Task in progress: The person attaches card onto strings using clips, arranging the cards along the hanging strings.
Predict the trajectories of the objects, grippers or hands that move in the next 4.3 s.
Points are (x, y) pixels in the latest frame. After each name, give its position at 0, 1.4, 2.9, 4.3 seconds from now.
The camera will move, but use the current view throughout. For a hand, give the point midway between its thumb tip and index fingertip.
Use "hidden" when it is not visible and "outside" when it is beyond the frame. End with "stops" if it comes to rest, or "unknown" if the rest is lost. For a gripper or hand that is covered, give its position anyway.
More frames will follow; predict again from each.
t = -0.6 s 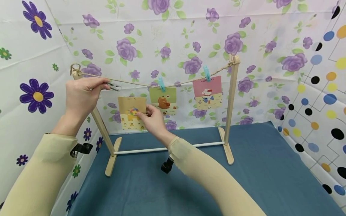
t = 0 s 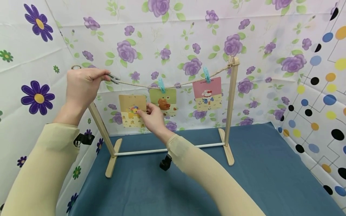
yellow cartoon card: (132, 110) (129, 108) (128, 106) (126, 106)
gray clothespin clip: (114, 79) (118, 81) (118, 88) (119, 90)
left hand: (109, 72) (115, 76) (115, 80) (117, 83)
right hand: (137, 108) (135, 105) (132, 104) (131, 105)

